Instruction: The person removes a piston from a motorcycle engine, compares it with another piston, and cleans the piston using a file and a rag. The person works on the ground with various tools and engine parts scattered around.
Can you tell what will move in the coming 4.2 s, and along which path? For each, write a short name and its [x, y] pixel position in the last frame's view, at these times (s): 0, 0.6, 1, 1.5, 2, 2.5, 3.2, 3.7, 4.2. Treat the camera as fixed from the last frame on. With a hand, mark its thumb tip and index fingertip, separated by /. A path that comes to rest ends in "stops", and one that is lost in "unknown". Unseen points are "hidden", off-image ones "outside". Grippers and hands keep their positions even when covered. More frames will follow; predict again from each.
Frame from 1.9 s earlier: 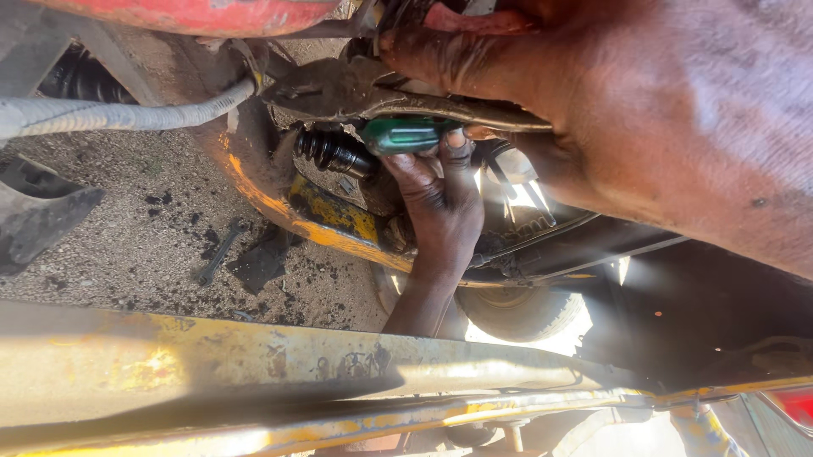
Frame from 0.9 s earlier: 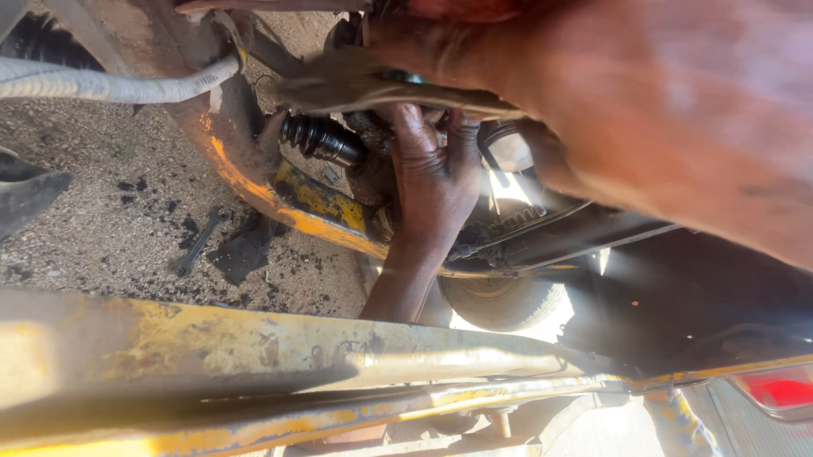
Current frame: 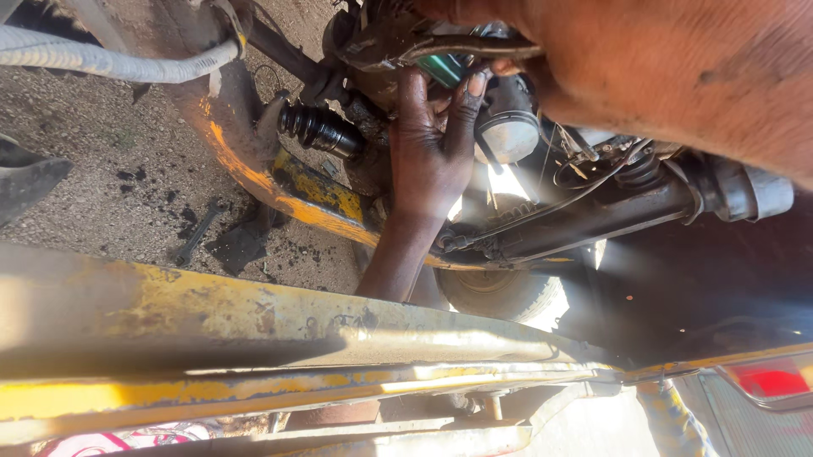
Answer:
green-handled screwdriver: [455, 81] [466, 102] [501, 101] [502, 98] [484, 82] [310, 171] hidden hidden hidden
metal pliers with reddish handle: [426, 46] [471, 58] [561, 64] [524, 41] [638, 61] [454, 265] [341, 390] stops
shiny silver piston with protruding pin: [507, 123] [507, 123] [507, 123] [507, 123] [507, 123] [507, 123] [507, 123] [502, 88] [361, 179]
left hand: [477, 87]/[456, 68] [484, 108]/[464, 80] [510, 117]/[500, 97] [515, 117]/[516, 102] [507, 98]/[509, 71] [323, 198]/[339, 164] [484, 409]/[460, 361] [527, 280]/[668, 220] [430, 366]/[446, 349]
right hand: [545, 98]/[494, 30] [557, 73]/[513, 1] [572, 75]/[540, 4] [580, 81]/[553, 21] [672, 154]/[698, 46] [617, 356]/[651, 328] [505, 419]/[528, 415] outside/[674, 423] outside

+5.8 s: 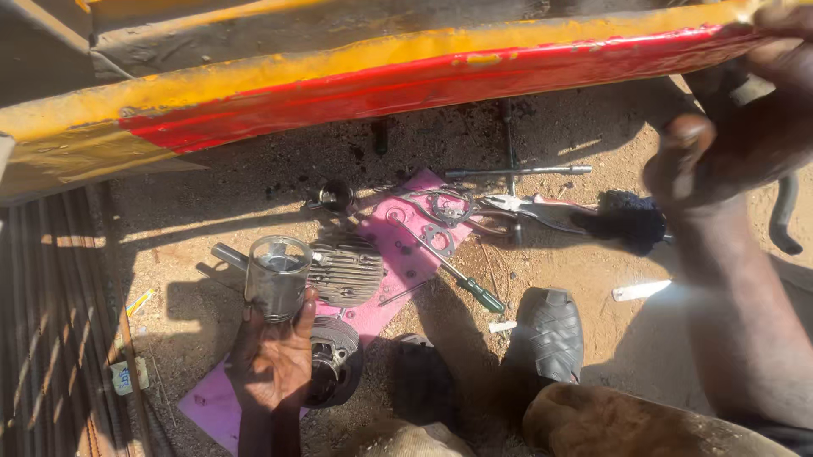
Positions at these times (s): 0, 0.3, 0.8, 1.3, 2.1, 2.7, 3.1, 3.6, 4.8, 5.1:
shiny silver piston with protruding pin: [276, 275] [291, 253] [293, 233] [414, 211] [462, 215] [459, 230] [449, 244] [450, 244] [484, 222] [488, 220]
darker stained piston with pin: [334, 196] [334, 196] [370, 192] [479, 244] [487, 252] [494, 253] [493, 260] [494, 258] [509, 253] [511, 254]
left hand: [263, 352]/[272, 290] [260, 287]/[261, 264] [275, 255]/[278, 240] [394, 224]/[377, 212] [442, 219]/[435, 219] [442, 232]/[430, 221] [437, 247]/[423, 229] [436, 250]/[422, 230] [463, 230]/[445, 236] [468, 232]/[450, 237]
right hand: [646, 124]/[720, 84] [353, 215]/[368, 163] [374, 189]/[371, 181] [494, 267]/[487, 225] [507, 286]/[498, 222] [511, 280]/[509, 198] [507, 287]/[508, 199] [507, 288]/[504, 200] [530, 262]/[509, 205] [532, 259]/[507, 209]

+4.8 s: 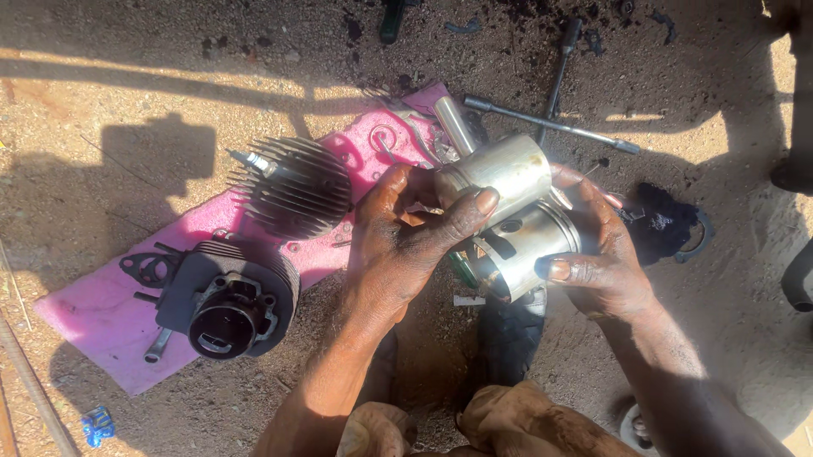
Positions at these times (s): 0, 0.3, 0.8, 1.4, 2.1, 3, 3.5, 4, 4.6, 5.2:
shiny silver piston with protruding pin: [498, 179] [499, 180] [443, 170] [469, 179] [324, 118] [455, 184] [464, 189] [473, 191] [449, 231] [471, 256]
darker stained piston with pin: [528, 248] [531, 248] [558, 224] [557, 205] [663, 278] [562, 206] [551, 202] [556, 202] [597, 248] [582, 258]
left hand: [482, 205]/[450, 198] [486, 206]/[456, 200] [444, 210]/[427, 178] [476, 231]/[445, 179] [348, 167]/[330, 145] [446, 234]/[427, 186] [455, 237]/[437, 196] [475, 245]/[447, 184] [428, 288]/[416, 193] [447, 308]/[445, 223]
right hand: [550, 266]/[541, 172] [555, 263]/[537, 175] [603, 248]/[569, 197] [609, 216]/[552, 187] [555, 314]/[595, 245] [608, 207]/[563, 175] [589, 200]/[548, 185] [591, 203]/[551, 183] [573, 308]/[628, 206] [553, 319]/[570, 229]

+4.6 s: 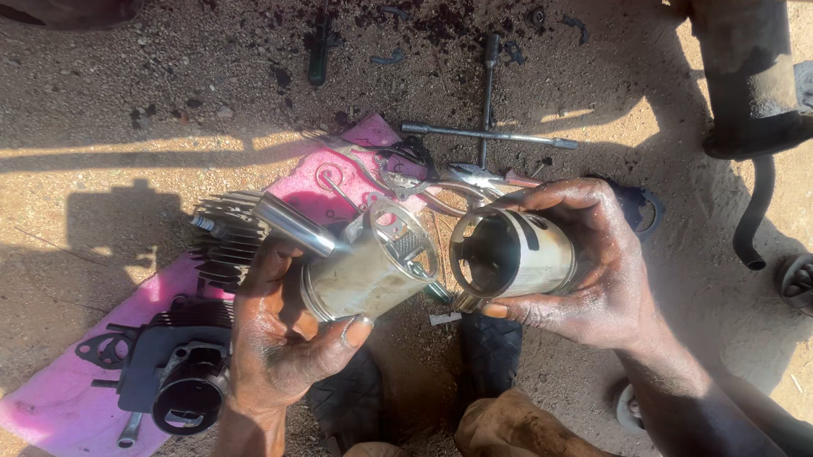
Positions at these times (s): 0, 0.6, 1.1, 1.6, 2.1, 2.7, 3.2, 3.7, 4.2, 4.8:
shiny silver piston with protruding pin: [368, 267] [398, 284] [398, 284] [402, 279] [405, 269] [400, 265] [373, 261] [368, 222] [410, 188] [411, 182]
darker stained piston with pin: [512, 253] [501, 264] [497, 264] [499, 261] [497, 254] [491, 249] [471, 242] [481, 231] [451, 257] [449, 251]
left hand: [357, 329]/[331, 235] [384, 341]/[366, 258] [380, 314]/[365, 258] [392, 334]/[361, 242] [391, 316]/[367, 234] [387, 309]/[359, 229] [355, 303]/[346, 226] [348, 252]/[345, 208] [381, 214]/[390, 183] [380, 197]/[383, 185]
right hand: [501, 315]/[531, 207] [487, 328]/[483, 239] [483, 324]/[481, 242] [484, 320]/[482, 236] [483, 313]/[476, 226] [481, 309]/[474, 224] [464, 299]/[477, 198] [468, 287]/[482, 202] [450, 307]/[464, 220] [450, 291]/[451, 206]

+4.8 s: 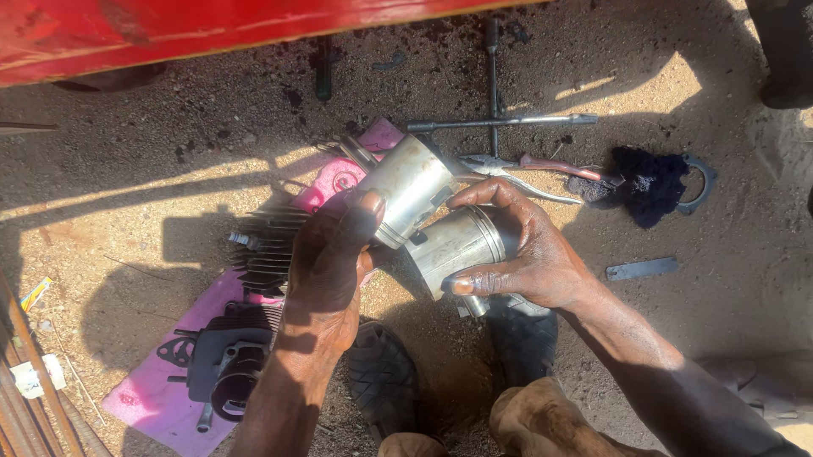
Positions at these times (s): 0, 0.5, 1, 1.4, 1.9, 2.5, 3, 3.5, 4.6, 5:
shiny silver piston with protruding pin: [406, 190] [407, 194] [392, 188] [387, 187] [393, 190] [388, 216] [377, 225] [383, 222] [381, 217] [388, 216]
darker stained piston with pin: [457, 251] [455, 259] [474, 238] [464, 226] [459, 227] [461, 253] [465, 255] [468, 256] [469, 249] [472, 250]
left hand: [368, 211]/[387, 195] [364, 212]/[383, 204] [356, 208]/[380, 184] [357, 215]/[369, 195] [372, 220]/[370, 236] [367, 258]/[368, 205] [349, 250]/[368, 198] [355, 246]/[375, 192] [345, 252]/[386, 236] [352, 244]/[394, 228]
right hand: [459, 291]/[457, 207] [460, 299]/[460, 209] [499, 244]/[486, 208] [505, 224]/[471, 197] [478, 247]/[463, 193] [464, 287]/[464, 190] [444, 309]/[474, 197] [444, 318]/[484, 197] [445, 310]/[487, 191] [446, 310]/[489, 191]

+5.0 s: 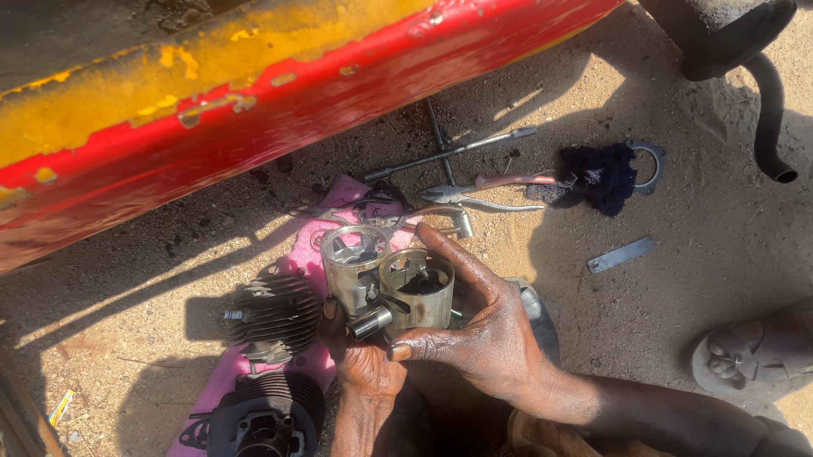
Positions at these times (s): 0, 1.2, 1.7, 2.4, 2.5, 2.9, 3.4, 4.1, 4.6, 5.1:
shiny silver piston with protruding pin: [356, 267] [359, 266] [359, 265] [368, 259] [367, 259] [364, 266] [365, 264] [367, 278] hidden hidden
darker stained piston with pin: [415, 292] [417, 293] [416, 294] [423, 270] [425, 272] [426, 269] [424, 271] [428, 297] [419, 299] [420, 297]
left hand: [326, 303]/[366, 275] [330, 302]/[367, 271] [332, 304]/[366, 272] [344, 289]/[363, 257] [347, 285]/[361, 259] [347, 290]/[358, 259] [346, 287]/[361, 254] [341, 319]/[376, 277] unknown
right hand: [398, 358]/[424, 230] [399, 358]/[425, 232] [398, 361]/[424, 232] [421, 303]/[420, 215] [424, 295]/[420, 214] [428, 286]/[419, 213] [424, 295]/[422, 213] [412, 367]/[434, 234] [399, 368]/[421, 236] [399, 368]/[423, 232]

